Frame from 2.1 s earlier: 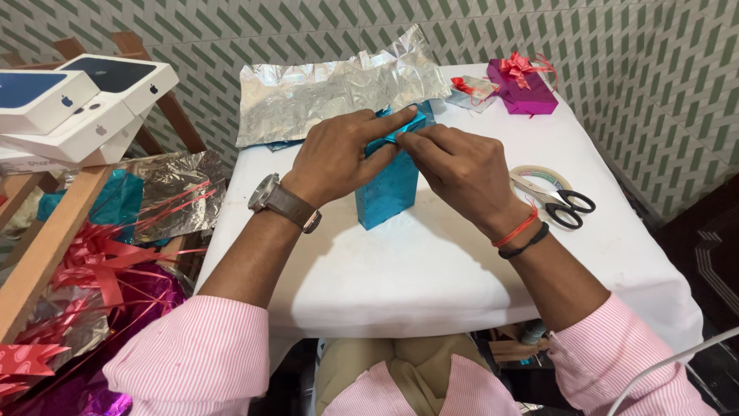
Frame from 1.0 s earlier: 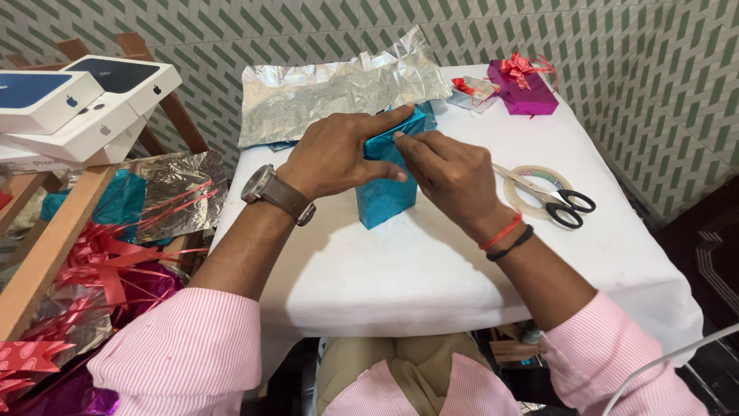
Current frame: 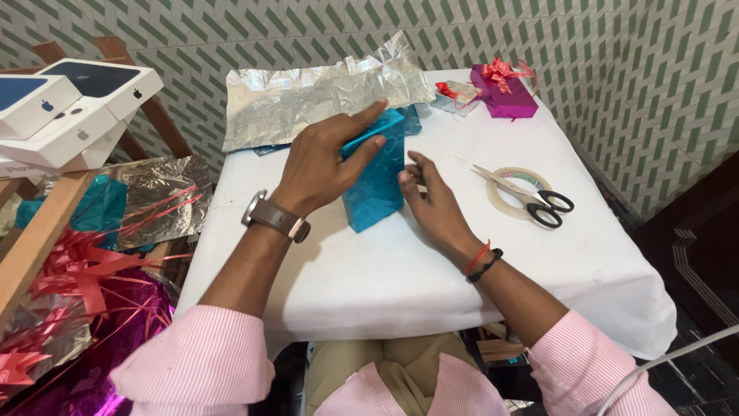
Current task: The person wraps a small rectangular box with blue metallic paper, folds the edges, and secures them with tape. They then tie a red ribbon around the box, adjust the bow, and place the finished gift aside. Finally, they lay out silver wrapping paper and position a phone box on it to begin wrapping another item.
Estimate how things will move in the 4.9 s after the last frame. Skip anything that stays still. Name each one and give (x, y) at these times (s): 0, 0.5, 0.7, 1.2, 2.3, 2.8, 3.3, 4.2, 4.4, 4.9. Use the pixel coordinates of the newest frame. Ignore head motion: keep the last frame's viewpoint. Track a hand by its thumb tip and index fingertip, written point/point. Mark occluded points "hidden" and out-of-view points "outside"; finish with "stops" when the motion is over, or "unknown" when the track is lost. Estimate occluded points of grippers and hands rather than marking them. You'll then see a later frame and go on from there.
blue metallic wrapped box: (374, 171) (375, 191) (387, 200) (388, 199) (391, 206) (374, 180) (392, 204) (368, 203) (369, 206) (389, 206)
left hand: (379, 144)/(381, 103) (333, 157)/(331, 146) (344, 170)/(345, 155) (380, 175)/(344, 137) (439, 163)/(415, 140) (468, 206)/(439, 172) (430, 157)/(403, 134) (351, 144)/(332, 135) (330, 158)/(325, 143) (355, 167)/(325, 149)
right hand: (400, 176)/(409, 153) (415, 196)/(413, 183) (408, 219)/(422, 188) (389, 244)/(403, 201) (391, 242)/(403, 207) (396, 245)/(405, 236) (392, 239)/(401, 212) (384, 252)/(390, 200) (382, 267)/(393, 203) (389, 252)/(446, 172)

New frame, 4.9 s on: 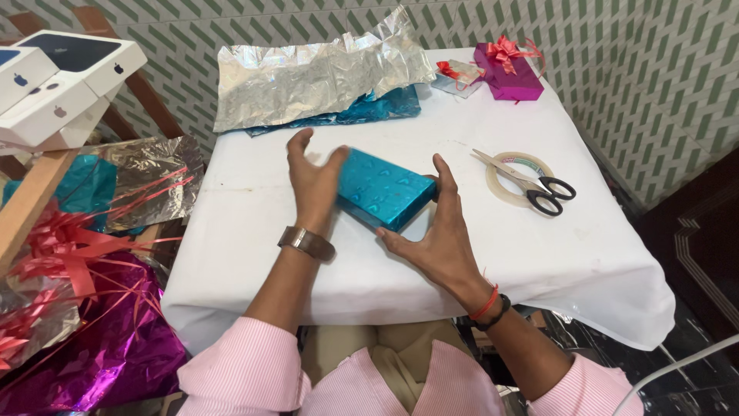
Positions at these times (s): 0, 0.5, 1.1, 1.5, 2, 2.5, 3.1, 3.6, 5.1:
blue metallic wrapped box: (381, 191) (381, 192) (377, 191) (362, 196) (380, 191) (368, 194) (368, 187) (368, 152) (383, 191)
left hand: (347, 149)/(315, 130) (409, 169)/(362, 137) (374, 143)/(330, 127) (325, 111)/(343, 132) (391, 164)/(338, 117) (345, 133)/(324, 131) (328, 142)/(317, 140) (353, 126)/(345, 114) (357, 216)/(380, 183)
right hand: (380, 238)/(440, 157) (378, 244)/(437, 161) (376, 247)/(428, 164) (366, 274)/(397, 188) (379, 232)/(396, 191) (378, 236)/(388, 190) (369, 255)/(394, 183) (377, 245)/(413, 172) (391, 212)/(407, 181)

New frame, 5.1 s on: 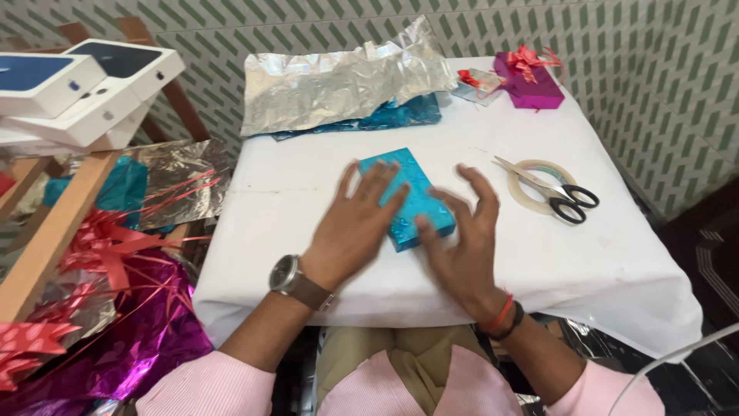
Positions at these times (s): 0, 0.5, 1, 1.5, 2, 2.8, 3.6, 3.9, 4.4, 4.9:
red ribbon pull bow: hidden hidden hidden hidden hidden hidden (186, 173) (248, 123) (372, 117) (388, 126)
left hand: (381, 220)/(404, 188) (343, 214)/(341, 188) (155, 278)/(140, 267) (103, 274)/(80, 270) (153, 219)/(127, 214) (98, 210)/(83, 213) (178, 181)/(167, 192) (232, 138)/(238, 146) (352, 132)/(367, 135) (373, 150)/(379, 139)
right hand: (416, 215)/(432, 186) (290, 336)/(265, 299) (378, 256)/(372, 238) (369, 253)/(366, 226) (369, 257)/(366, 226) (372, 256)/(372, 222) (376, 257)/(378, 224) (378, 256)/(380, 218) (396, 147)/(401, 117) (386, 156)/(397, 126)

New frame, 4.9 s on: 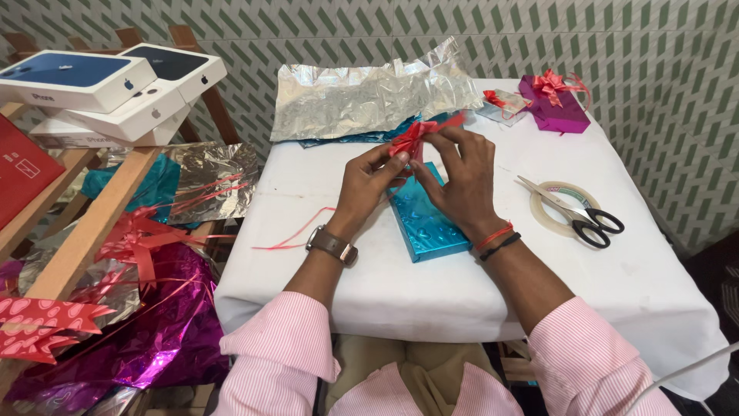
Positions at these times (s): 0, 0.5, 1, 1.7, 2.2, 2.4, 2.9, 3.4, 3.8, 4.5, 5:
red ribbon pull bow: (417, 136) (427, 149) (425, 148) (423, 158) (419, 161) (418, 162) (398, 146) (415, 138) (411, 138) (397, 149) (461, 151)
left hand: (400, 158)/(406, 148) (419, 173)/(420, 160) (418, 173)/(414, 160) (413, 168)/(406, 148) (410, 168)/(404, 156) (406, 166)/(404, 159) (370, 149)/(368, 148) (344, 142)/(343, 146) (318, 139)/(317, 146) (324, 141)/(317, 139) (401, 179)/(404, 170)
right hand: (413, 164)/(426, 136) (426, 162)/(440, 140) (428, 159)/(439, 149) (428, 167)/(427, 154) (424, 170)/(423, 156) (429, 169)/(428, 156) (457, 152)/(458, 146) (501, 139)/(505, 138) (506, 140)/(509, 140) (515, 133)/(544, 118) (414, 184)/(417, 159)

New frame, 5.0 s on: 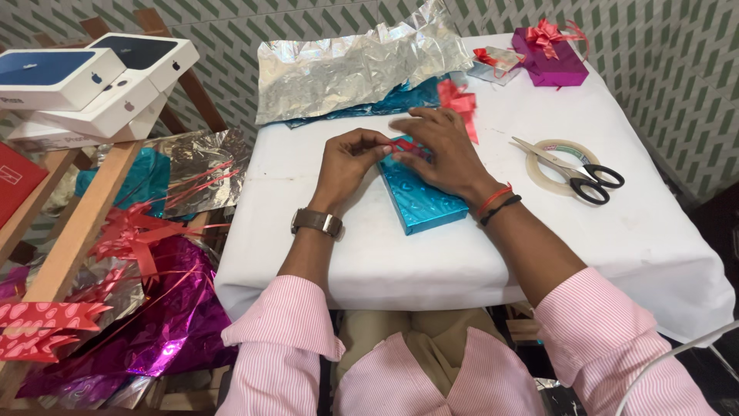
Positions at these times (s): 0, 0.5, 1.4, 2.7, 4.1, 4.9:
red ribbon pull bow: (445, 116) (473, 122) (481, 132) (409, 138) (399, 130) (396, 100)
left hand: (386, 151)/(388, 141) (393, 154)/(394, 148) (383, 146)/(384, 140) (373, 140)/(372, 141) (345, 132)/(345, 133) (323, 125)/(317, 112)
right hand: (399, 155)/(399, 129) (402, 152)/(405, 146) (408, 146)/(407, 142) (412, 148)/(413, 138) (426, 134)/(427, 131) (469, 97)/(472, 95)

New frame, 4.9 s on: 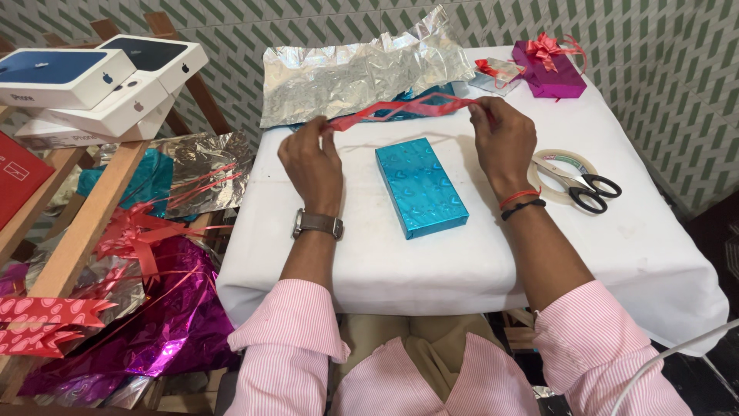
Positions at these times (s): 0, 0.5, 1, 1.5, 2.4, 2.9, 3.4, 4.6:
red ribbon pull bow: (402, 107) (428, 98) (351, 107) (358, 158) (349, 124) (358, 127) (365, 126) (384, 142)
left hand: (329, 130)/(323, 117) (388, 147)/(381, 149) (413, 163)/(366, 101) (396, 150)/(394, 137) (372, 137)/(356, 138) (380, 142)/(363, 141) (389, 152)/(372, 150) (402, 157)/(407, 163)
right hand: (473, 106)/(476, 104) (459, 109)/(456, 111) (411, 152)/(409, 147) (409, 155)/(403, 158) (417, 136)/(411, 136) (405, 155)/(410, 137) (404, 161)/(407, 148) (406, 158)/(403, 150)

